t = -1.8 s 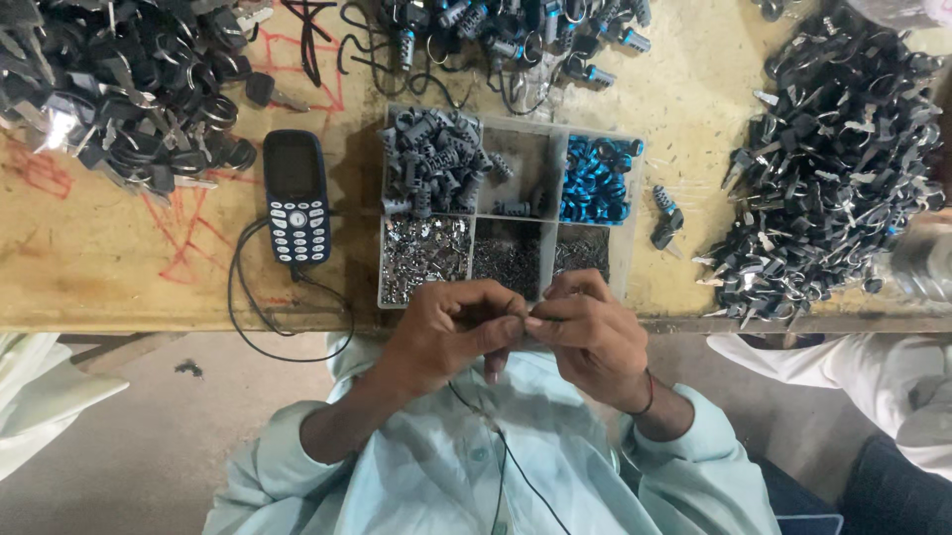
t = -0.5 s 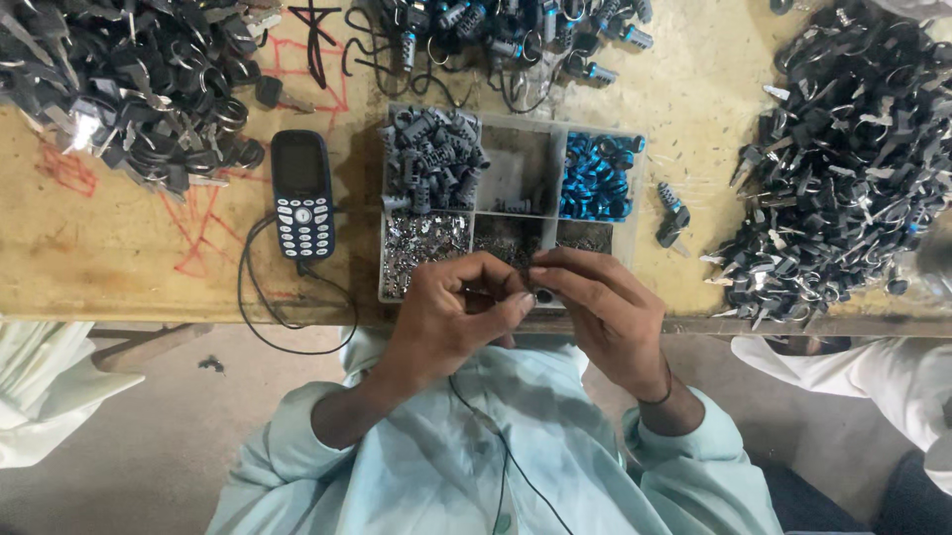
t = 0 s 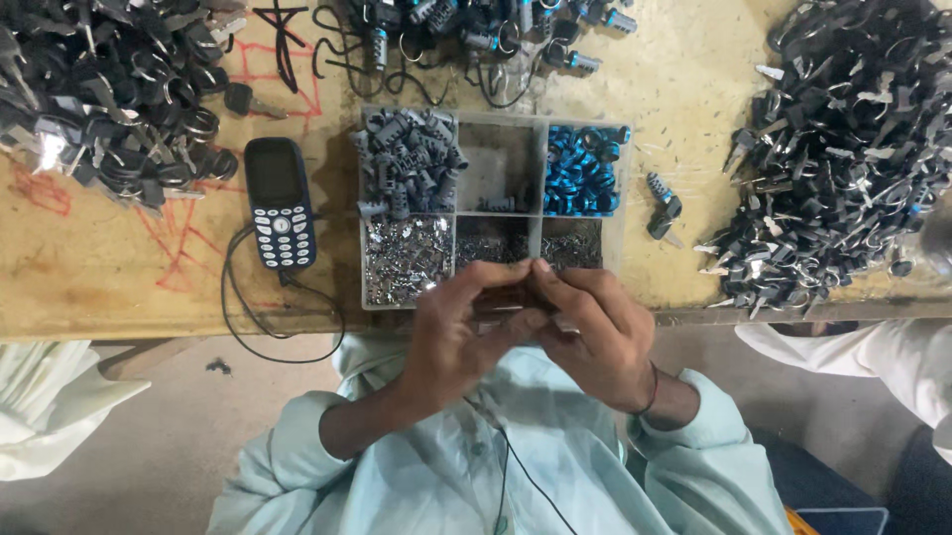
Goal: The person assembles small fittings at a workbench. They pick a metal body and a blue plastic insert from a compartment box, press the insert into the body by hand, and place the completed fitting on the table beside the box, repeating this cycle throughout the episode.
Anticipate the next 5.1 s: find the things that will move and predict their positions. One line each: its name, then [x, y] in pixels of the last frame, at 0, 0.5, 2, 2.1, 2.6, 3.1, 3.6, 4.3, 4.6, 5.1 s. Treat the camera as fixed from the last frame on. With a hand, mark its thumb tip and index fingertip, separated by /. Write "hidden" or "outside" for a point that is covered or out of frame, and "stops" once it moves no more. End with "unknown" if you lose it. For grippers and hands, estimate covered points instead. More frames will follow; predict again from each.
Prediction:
black keys on ring with lock cylinder: [663, 211] [663, 211] [663, 211] [663, 211] [601, 272] [565, 324] hidden hidden hidden hidden
grey lock cylinder body: [533, 293] [526, 295] [523, 317] [516, 301] [533, 304] hidden hidden hidden hidden hidden
blue cap insert: hidden hidden [535, 319] [528, 301] [543, 306] [539, 278] hidden hidden hidden hidden
left hand: [522, 304]/[519, 275] [518, 300]/[521, 289] [522, 322]/[531, 301] [519, 304]/[529, 281] [520, 312]/[536, 285] [538, 346]/[534, 318] [429, 277]/[416, 270] [421, 276]/[411, 271] [420, 277]/[409, 271] [463, 281]/[473, 268]
right hand: [539, 301]/[538, 259] [592, 163]/[598, 150] [585, 295]/[592, 260] [658, 252]/[697, 220] [590, 287]/[645, 271] [569, 375]/[559, 288] [587, 484]/[544, 462] [517, 283]/[520, 268] [511, 280]/[509, 263] [509, 278]/[510, 261]

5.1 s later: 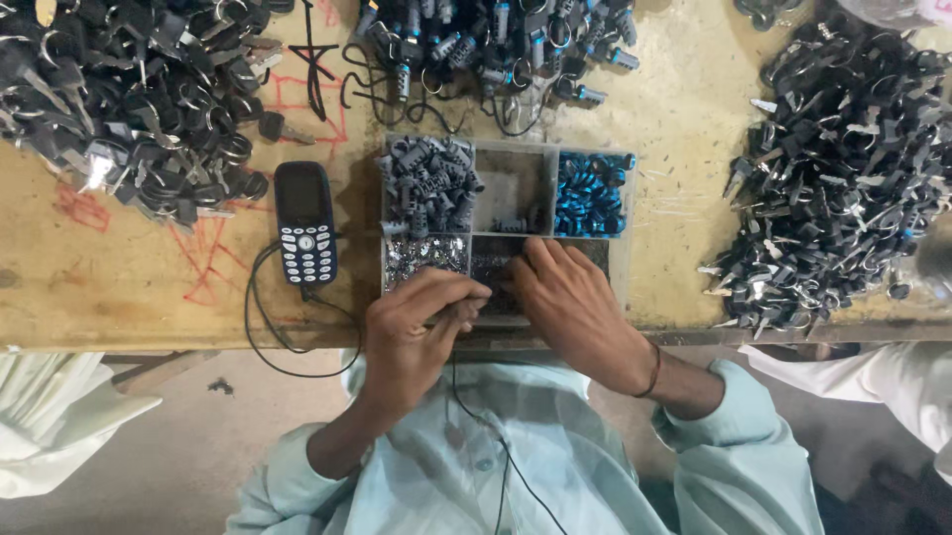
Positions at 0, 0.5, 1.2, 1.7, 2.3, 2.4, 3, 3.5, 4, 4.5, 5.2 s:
left hand: [475, 300]/[484, 287] [492, 309]/[497, 297] [514, 316]/[521, 293] [508, 314]/[510, 307] [518, 322]/[518, 314] [527, 320]/[528, 309] [521, 328]/[524, 318] [510, 341]/[516, 332] [499, 321]/[502, 315] [510, 324]/[510, 321] [507, 315]/[511, 310]
right hand: [518, 297]/[518, 281] [518, 305]/[517, 287] [539, 311]/[538, 304] [581, 296]/[587, 276] [583, 298]/[583, 285] [562, 314]/[567, 302] [539, 333]/[548, 317] [538, 343]/[528, 332] [546, 216]/[537, 215] [529, 218]/[524, 200] [548, 319]/[530, 283]

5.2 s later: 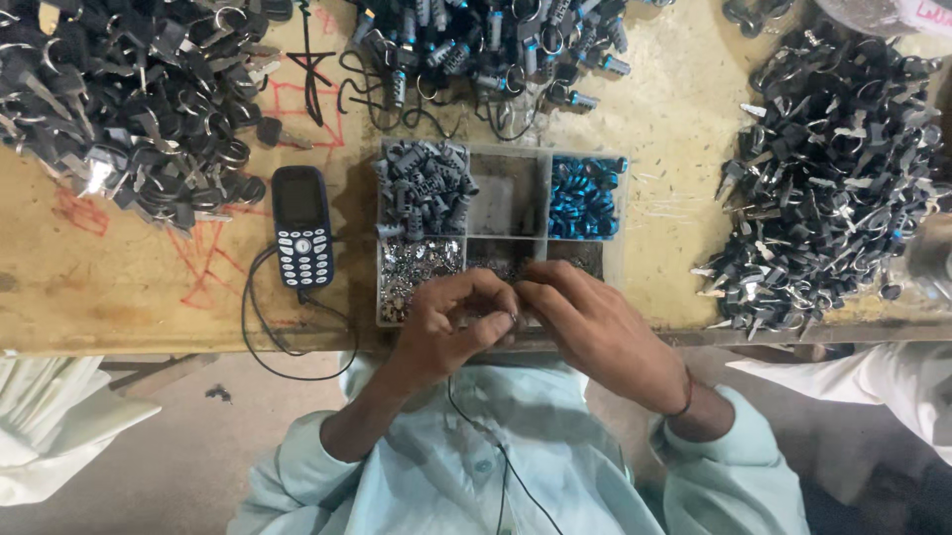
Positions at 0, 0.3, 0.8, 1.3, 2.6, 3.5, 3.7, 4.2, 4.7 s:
grey lock cylinder body: hidden [532, 306] [530, 317] [527, 315] [531, 317] [535, 312] [529, 302] [532, 317] [510, 312]
blue cap insert: hidden hidden hidden hidden hidden [619, 200] [569, 292] [538, 319] [518, 313]
left hand: [502, 317]/[506, 312] [513, 321]/[514, 316] [513, 323]/[504, 321] [510, 325]/[500, 324] [523, 324]/[525, 312] [526, 323]/[525, 313] [515, 320]/[530, 304] [517, 350]/[527, 331] [510, 321]/[525, 294]
right hand: [543, 322]/[526, 286] [538, 314]/[526, 289] [542, 305]/[528, 292] [548, 317]/[527, 301] [585, 197]/[593, 178] [623, 213]/[621, 187] [577, 304]/[569, 272] [557, 325]/[552, 303] [706, 204]/[688, 178]

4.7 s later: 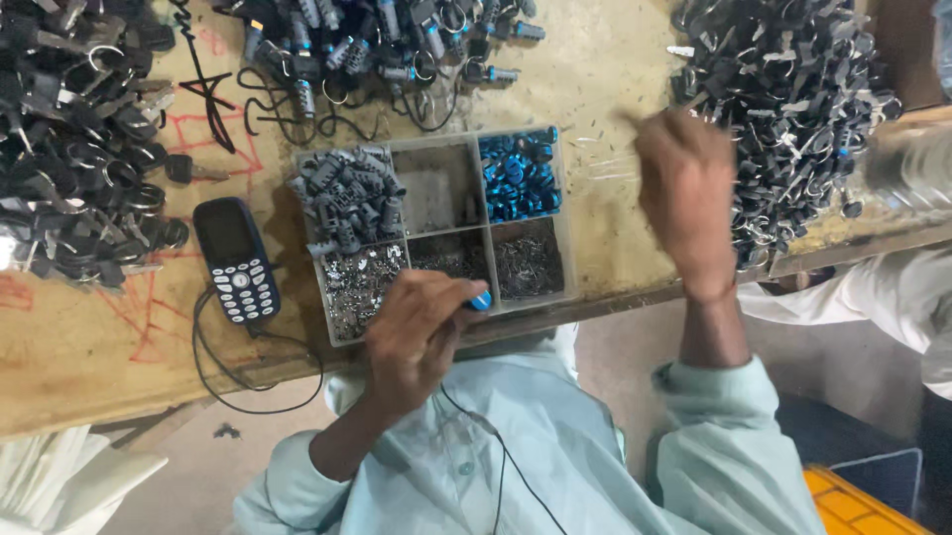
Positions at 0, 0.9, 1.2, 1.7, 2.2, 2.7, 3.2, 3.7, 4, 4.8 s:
grey lock cylinder body: [469, 302] [499, 293] [485, 300] [540, 239] [599, 175] stops
blue cap insert: [480, 300] [488, 302] [490, 303] [544, 246] [600, 187] stops
pair of black-headed keys on ring: hidden [526, 285] [513, 297] [642, 177] [607, 211] stops
left hand: [469, 311]/[475, 282] [474, 318]/[489, 279] [460, 329]/[474, 289] [438, 304]/[422, 280] [383, 302]/[366, 300] [392, 290]/[386, 278] [470, 289]/[476, 271] [480, 294]/[476, 274] [475, 289]/[472, 271] [481, 295]/[479, 277]
right hand: [648, 154]/[624, 130] [529, 297]/[514, 264] [535, 305]/[508, 266] [618, 202]/[646, 154] [464, 282]/[467, 263] [492, 274]/[481, 260] [507, 261]/[502, 262] [502, 274]/[499, 273] [499, 265]/[499, 265] [509, 265]/[502, 269]

